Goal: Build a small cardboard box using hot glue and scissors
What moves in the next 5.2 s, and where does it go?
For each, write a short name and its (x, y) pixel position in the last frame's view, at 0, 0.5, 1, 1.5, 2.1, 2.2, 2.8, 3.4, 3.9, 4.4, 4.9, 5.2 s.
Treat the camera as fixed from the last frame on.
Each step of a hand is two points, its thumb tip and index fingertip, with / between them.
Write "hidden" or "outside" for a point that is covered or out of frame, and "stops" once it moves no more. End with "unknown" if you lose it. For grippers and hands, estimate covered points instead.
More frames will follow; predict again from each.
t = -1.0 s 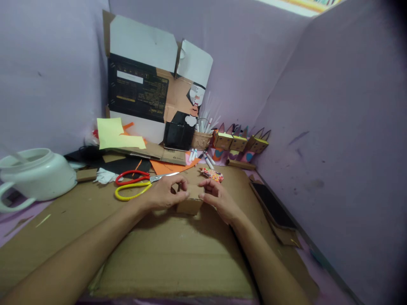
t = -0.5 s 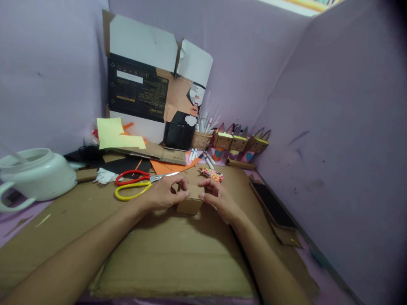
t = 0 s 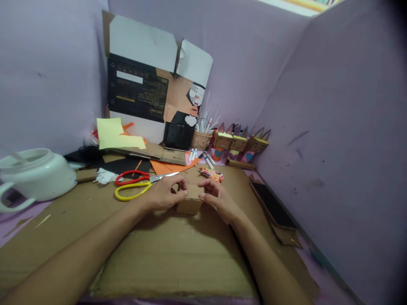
small brown cardboard box: (189, 201) (189, 201) (189, 201) (190, 201) (190, 200) (190, 201) (192, 202) (192, 202) (192, 204) (191, 201) (190, 192) (193, 197)
left hand: (186, 192)/(184, 193) (186, 192)/(184, 193) (186, 192)/(184, 193) (187, 192)/(184, 193) (186, 192)/(184, 193) (185, 192)/(184, 193) (191, 203)/(188, 196) (191, 199)/(189, 199) (189, 201)/(190, 201) (188, 200)/(186, 194) (188, 183)/(187, 181) (191, 189)/(188, 182)
right hand: (198, 196)/(200, 187) (198, 196)/(200, 187) (198, 196)/(201, 187) (200, 196)/(200, 188) (203, 194)/(201, 193) (203, 196)/(199, 197) (196, 202)/(198, 198) (196, 200)/(197, 199) (197, 201)/(198, 199) (195, 203)/(200, 185) (194, 191)/(191, 182) (197, 194)/(200, 174)

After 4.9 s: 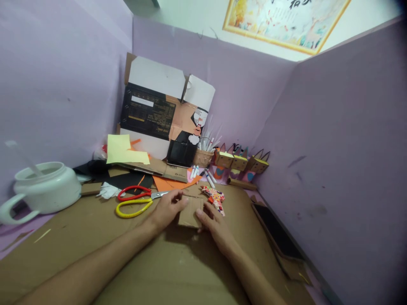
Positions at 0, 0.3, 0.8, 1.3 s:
small brown cardboard box: (191, 212) (194, 218) (196, 225) (196, 204)
left hand: (190, 202)/(189, 200) (193, 209)/(190, 201) (195, 215)/(196, 209) (190, 199)/(184, 199)
right hand: (196, 211)/(193, 201) (199, 214)/(202, 193) (195, 217)/(200, 206) (202, 216)/(206, 196)

